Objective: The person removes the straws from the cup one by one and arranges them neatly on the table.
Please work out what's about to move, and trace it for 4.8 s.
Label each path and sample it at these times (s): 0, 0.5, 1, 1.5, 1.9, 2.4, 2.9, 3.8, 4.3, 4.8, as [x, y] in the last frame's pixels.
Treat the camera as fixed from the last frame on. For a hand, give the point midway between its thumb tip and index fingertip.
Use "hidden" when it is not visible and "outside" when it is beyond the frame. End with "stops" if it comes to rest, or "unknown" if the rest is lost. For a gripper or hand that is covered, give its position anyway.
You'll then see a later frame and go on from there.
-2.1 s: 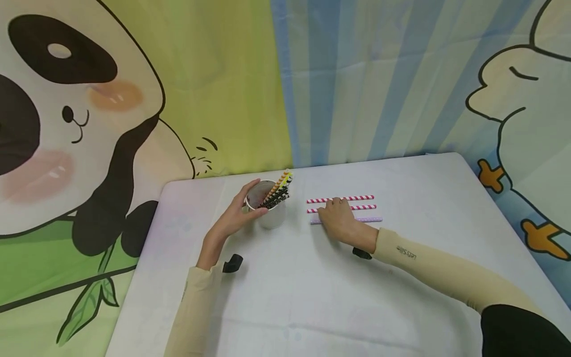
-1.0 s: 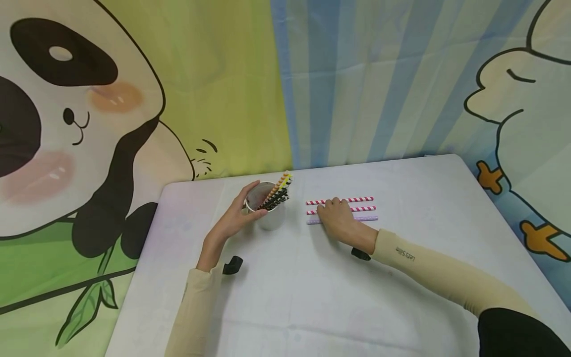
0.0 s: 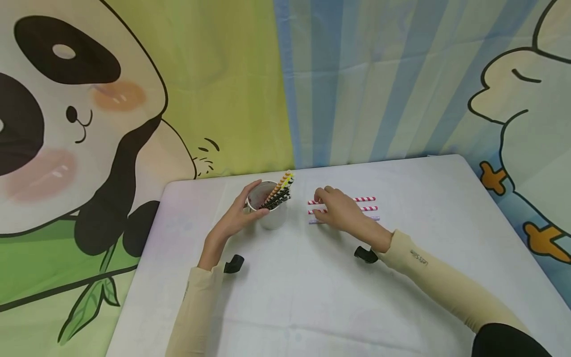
black and white striped straw: [281, 190] [281, 190] [281, 190] [281, 190] [282, 190] [282, 190] [283, 190] [286, 186] [292, 182] [302, 174]
right hand: [313, 208] [305, 190] [296, 186] [285, 192] [283, 195] [282, 197] [283, 196] [288, 185] [296, 180] [306, 171]

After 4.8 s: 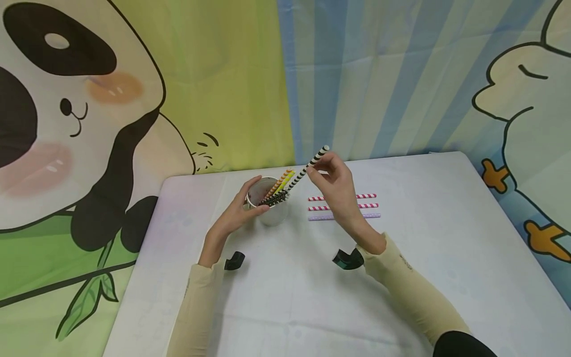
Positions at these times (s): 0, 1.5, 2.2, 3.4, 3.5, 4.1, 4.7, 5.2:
black and white striped straw: [303, 172] [321, 201] [335, 222] [345, 228] stops
right hand: [308, 168] [315, 204] [320, 224] [331, 229] stops

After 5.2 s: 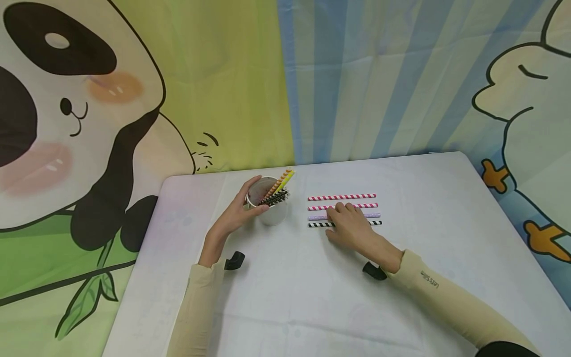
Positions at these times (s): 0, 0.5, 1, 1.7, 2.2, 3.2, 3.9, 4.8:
right hand: [329, 228] [330, 227] [323, 217] [311, 194] [298, 186] [282, 189] [281, 186] [291, 176]

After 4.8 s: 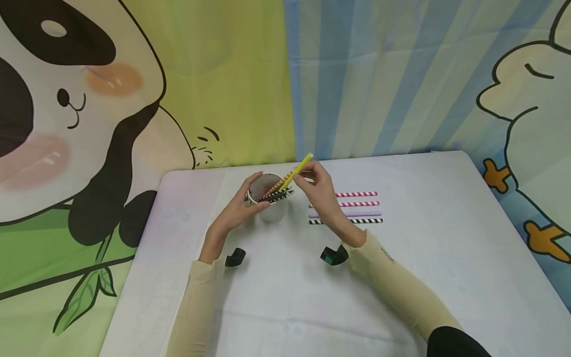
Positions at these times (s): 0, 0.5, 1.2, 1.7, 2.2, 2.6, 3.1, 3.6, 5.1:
yellow straw: [294, 175] [301, 171] [315, 163] [324, 162] [334, 162] [335, 169] [335, 179] [333, 196] [346, 234]
right hand: [293, 173] [302, 167] [321, 157] [328, 155] [336, 156] [337, 166] [334, 179] [332, 199] [327, 230]

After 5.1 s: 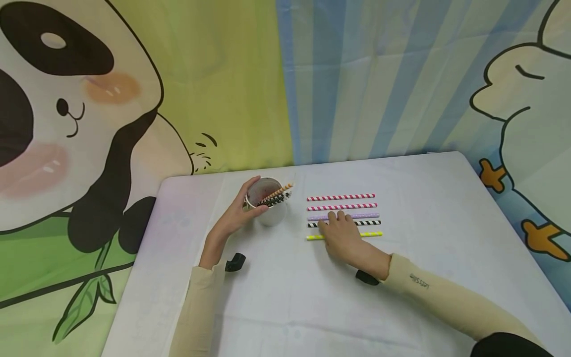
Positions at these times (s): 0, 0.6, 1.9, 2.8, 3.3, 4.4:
right hand: [325, 233] [326, 229] [324, 218] [304, 186] [288, 190] [281, 192]

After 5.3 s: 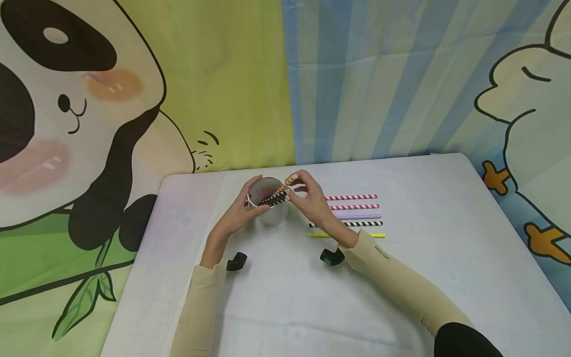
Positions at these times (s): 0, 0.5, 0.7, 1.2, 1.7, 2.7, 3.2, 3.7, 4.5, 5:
orange and white striped straw: [282, 189] [284, 185] [286, 183] [292, 176] [304, 167] [330, 176] [334, 189] [340, 215] [350, 250] [350, 247]
right hand: [285, 186] [286, 180] [287, 178] [294, 170] [306, 167] [331, 175] [336, 195] [342, 220] [339, 248] [333, 244]

